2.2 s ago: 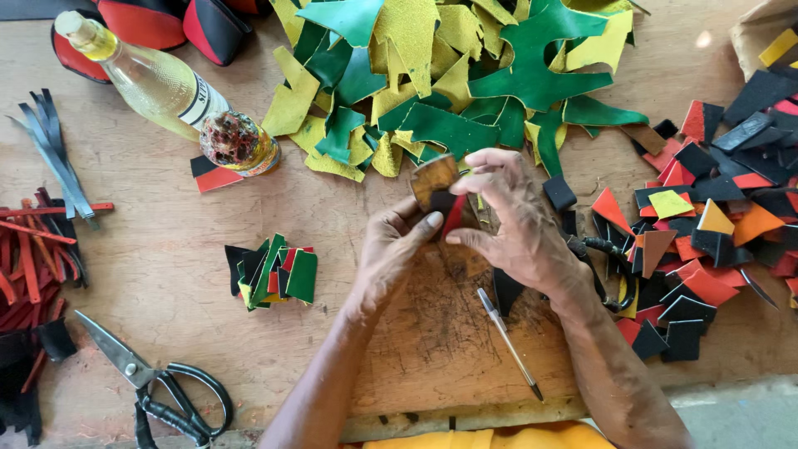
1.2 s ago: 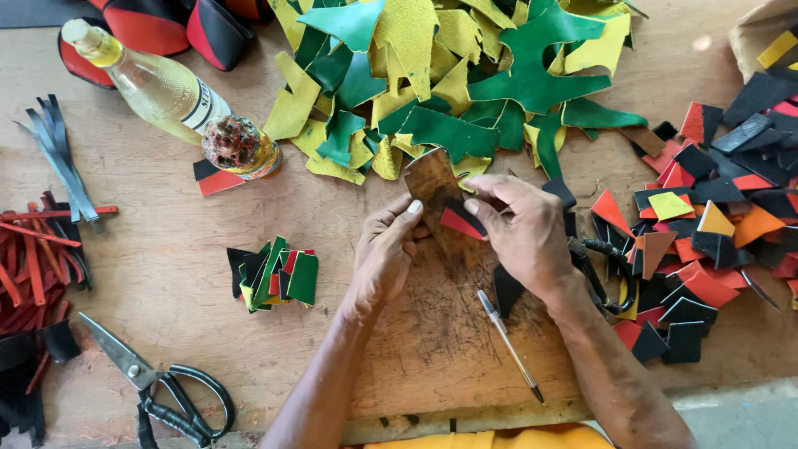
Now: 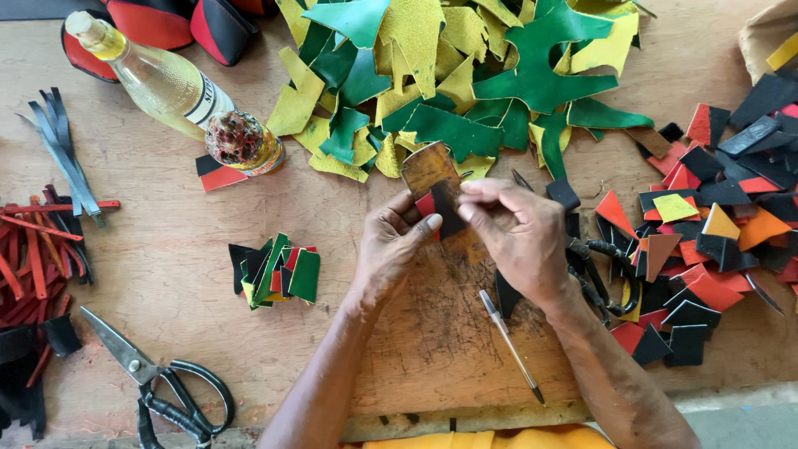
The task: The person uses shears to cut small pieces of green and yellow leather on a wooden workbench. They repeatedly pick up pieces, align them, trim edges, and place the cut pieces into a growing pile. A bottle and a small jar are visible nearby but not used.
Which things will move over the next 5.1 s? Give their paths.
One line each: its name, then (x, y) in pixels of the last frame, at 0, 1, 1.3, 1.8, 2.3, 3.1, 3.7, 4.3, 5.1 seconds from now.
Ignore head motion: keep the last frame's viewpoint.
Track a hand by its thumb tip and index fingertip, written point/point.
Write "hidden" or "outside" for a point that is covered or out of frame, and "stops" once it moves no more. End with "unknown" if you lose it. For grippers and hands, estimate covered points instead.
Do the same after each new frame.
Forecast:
small red and black leather piece: (440, 208) (441, 219) (440, 219) (443, 217) (438, 216) (441, 215) (421, 200) stops
U-shaped green leather scrap: (551, 142) (551, 142) (551, 142) (551, 142) (551, 142) (551, 142) (551, 142) (551, 142) (526, 142)
left hand: (440, 217)/(438, 187) (441, 224)/(441, 193) (440, 225)/(440, 195) (441, 225)/(436, 198) (434, 221)/(428, 196) (442, 212)/(443, 196) (425, 200)/(426, 186) stops
right hand: (463, 207)/(469, 182) (463, 213)/(465, 192) (456, 223)/(463, 195) (458, 220)/(463, 194) (455, 219)/(460, 193) (459, 219)/(462, 197) (462, 203)/(458, 192) (514, 165)/(529, 147) (538, 161)/(557, 142)

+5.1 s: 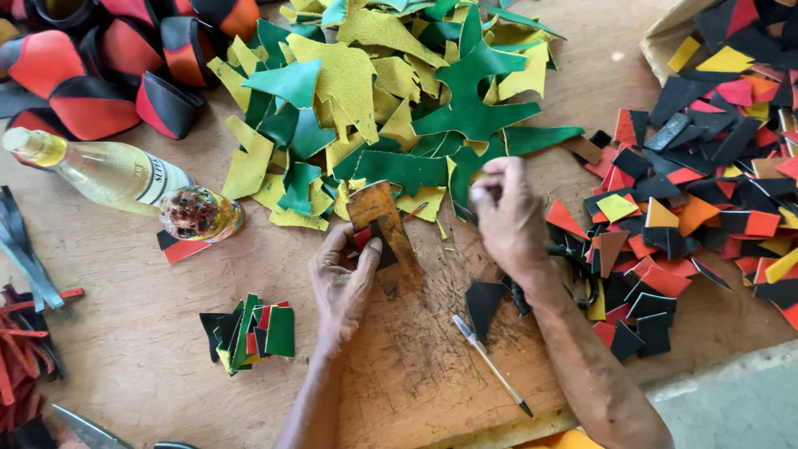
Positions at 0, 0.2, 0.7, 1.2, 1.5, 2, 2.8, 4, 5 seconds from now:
brown rectangular template: (385, 237) (380, 236) (378, 235) (377, 239) (380, 240) (382, 240) (375, 246) (357, 233) (379, 244)
small red and black leather piece: (374, 244) (368, 242) (367, 242) (367, 244) (367, 246) (371, 246) (363, 252) (344, 240) (367, 249)
U-shaped green leather scrap: (466, 172) (466, 169) (451, 172) (422, 212) (407, 223) (414, 222) (395, 231) (429, 254) (412, 230)
left hand: (376, 242)/(374, 230) (372, 239)/(371, 227) (368, 239)/(368, 224) (367, 242)/(363, 225) (368, 244)/(364, 223) (374, 247)/(368, 225) (375, 247)/(366, 237) (356, 236)/(343, 219) (385, 248)/(374, 229)
right hand: (479, 190)/(491, 170) (500, 175)/(485, 151) (447, 191)/(451, 152) (422, 221)/(422, 194) (404, 231)/(410, 206) (395, 235)/(412, 207) (452, 189)/(419, 175) (439, 244)/(430, 236) (419, 226)/(431, 199)

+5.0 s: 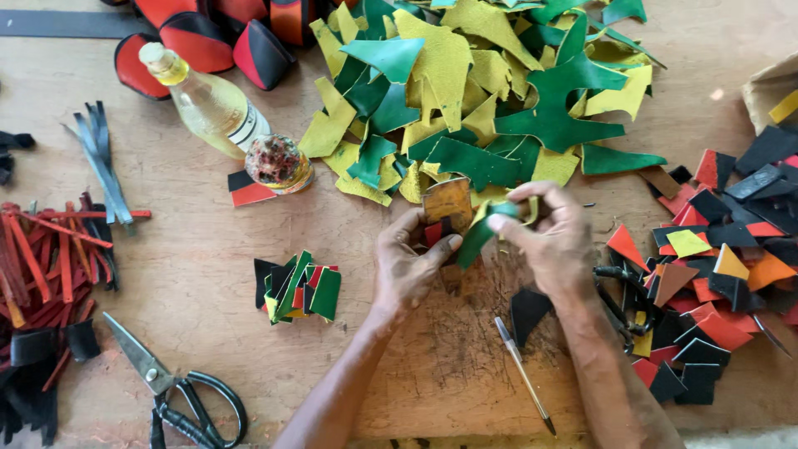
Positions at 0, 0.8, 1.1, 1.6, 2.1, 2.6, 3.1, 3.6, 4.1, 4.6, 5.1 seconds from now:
brown rectangular template: (451, 231) (459, 248) (459, 248) (459, 248) (459, 248) (459, 248) (459, 243) (465, 243) (463, 238) (462, 234) (450, 228)
small red and black leather piece: (439, 233) (442, 250) (442, 250) (442, 250) (442, 250) (442, 250) (446, 242) (451, 245) (456, 248) (455, 245) (443, 241)
U-shaped green leather scrap: (486, 224) (481, 242) (479, 249) (477, 239) (473, 242) (482, 250) (480, 246) (486, 237) (489, 221) (483, 221) (477, 210)
left hand: (460, 236)/(451, 215) (471, 241)/(446, 206) (459, 244)/(456, 229) (470, 242)/(468, 222) (465, 243)/(470, 234) (446, 247)/(424, 226) (449, 247)/(448, 221) (459, 250)/(468, 238) (456, 246)/(472, 226) (457, 244)/(471, 223) (447, 236)/(457, 216)
right hand: (494, 222)/(512, 198) (485, 248)/(494, 217) (492, 242)/(494, 197) (481, 247)/(491, 229) (474, 248)/(483, 233) (488, 246)/(490, 234) (487, 233)/(481, 229) (479, 244)/(485, 222) (488, 241)/(513, 179) (513, 228)/(529, 174) (571, 186)/(537, 176)

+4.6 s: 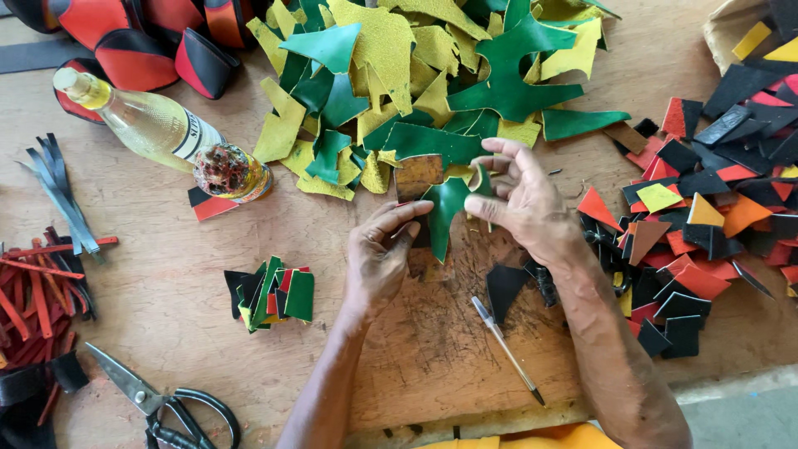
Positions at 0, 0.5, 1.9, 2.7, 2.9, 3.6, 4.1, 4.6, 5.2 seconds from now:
brown rectangular template: (423, 217) (409, 212) (376, 197) (406, 210) (405, 210) (392, 211) (404, 213) (403, 216) (402, 224)
small red and black leather piece: (415, 229) (403, 227) (373, 203) (400, 219) (399, 218) (386, 218) (393, 218) (393, 220) (388, 229)
U-shaped green leather scrap: (451, 200) (442, 190) (458, 225) (443, 246) stops
jagged green leather scrap with yellow back: (519, 131) (519, 131) (519, 131) (519, 131) (486, 143) (446, 164) (446, 226) (430, 227) (429, 234)
large branching green leather scrap: (509, 85) (509, 85) (509, 85) (509, 85) (511, 78) (446, 110) stops
tapered green leather scrap: (579, 122) (579, 122) (579, 122) (586, 138) (567, 145) stops
left hand: (418, 228)/(428, 205) (407, 221)/(414, 199) (374, 208)/(375, 199) (402, 219)/(406, 207) (401, 219)/(405, 209) (388, 218)/(391, 204) (395, 219)/(370, 199) (396, 222)/(371, 198) (401, 224)/(386, 196)
right hand: (471, 205)/(483, 146) (525, 153)/(493, 146) (478, 201)/(465, 179) (500, 165)/(534, 140) (500, 150)/(530, 124) (456, 186)/(473, 164) (450, 211)/(446, 187) (431, 211)/(433, 185) (432, 207)/(427, 179)

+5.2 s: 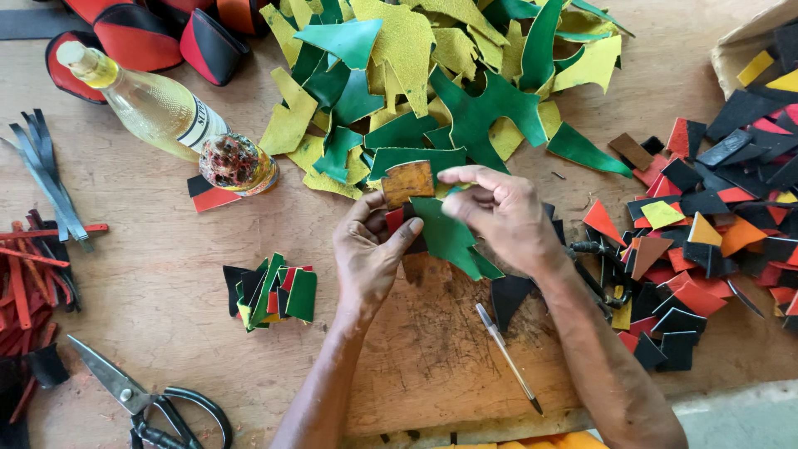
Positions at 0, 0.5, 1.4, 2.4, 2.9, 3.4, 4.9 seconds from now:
brown rectangular template: (418, 222) (413, 223) (416, 221) (387, 215) (392, 217) (389, 216) (402, 209)
small red and black leather piece: (404, 226) (400, 226) (403, 225) (376, 220) (380, 222) (377, 221) (394, 215)
jagged green leather scrap with yellow back: (446, 233) (444, 231) (468, 222) (479, 254) stops
left hand: (417, 221)/(402, 192) (414, 220)/(403, 201) (415, 219)/(409, 197) (371, 212)/(364, 195) (377, 215)/(373, 193) (373, 215)/(364, 194) (388, 211)/(378, 191)
right hand: (450, 207)/(445, 178) (493, 191)/(452, 201) (477, 202)/(498, 154) (335, 116)/(324, 26) (485, 140)/(458, 122) (332, 107)/(335, 54) (496, 190)/(491, 166)

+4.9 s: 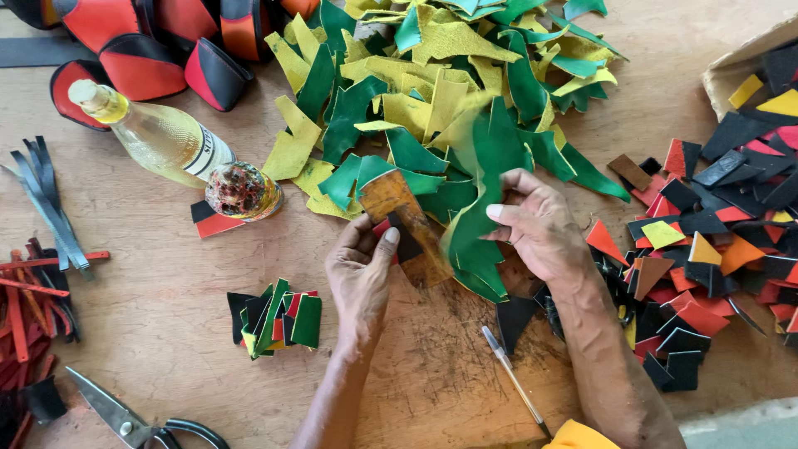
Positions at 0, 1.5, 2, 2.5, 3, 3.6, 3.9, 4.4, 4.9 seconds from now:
long wavy green leather scrap: (486, 193) (454, 232) (460, 229) (453, 231) (452, 233) (519, 211) (469, 205) (443, 201) (443, 201)
right hand: (495, 211)/(489, 187) (447, 238)/(446, 222) (456, 232)/(454, 218) (446, 236)/(446, 223) (443, 238)/(443, 225) (530, 223)/(528, 206) (485, 206)/(494, 221) (463, 148)/(469, 130) (473, 201)/(472, 156)

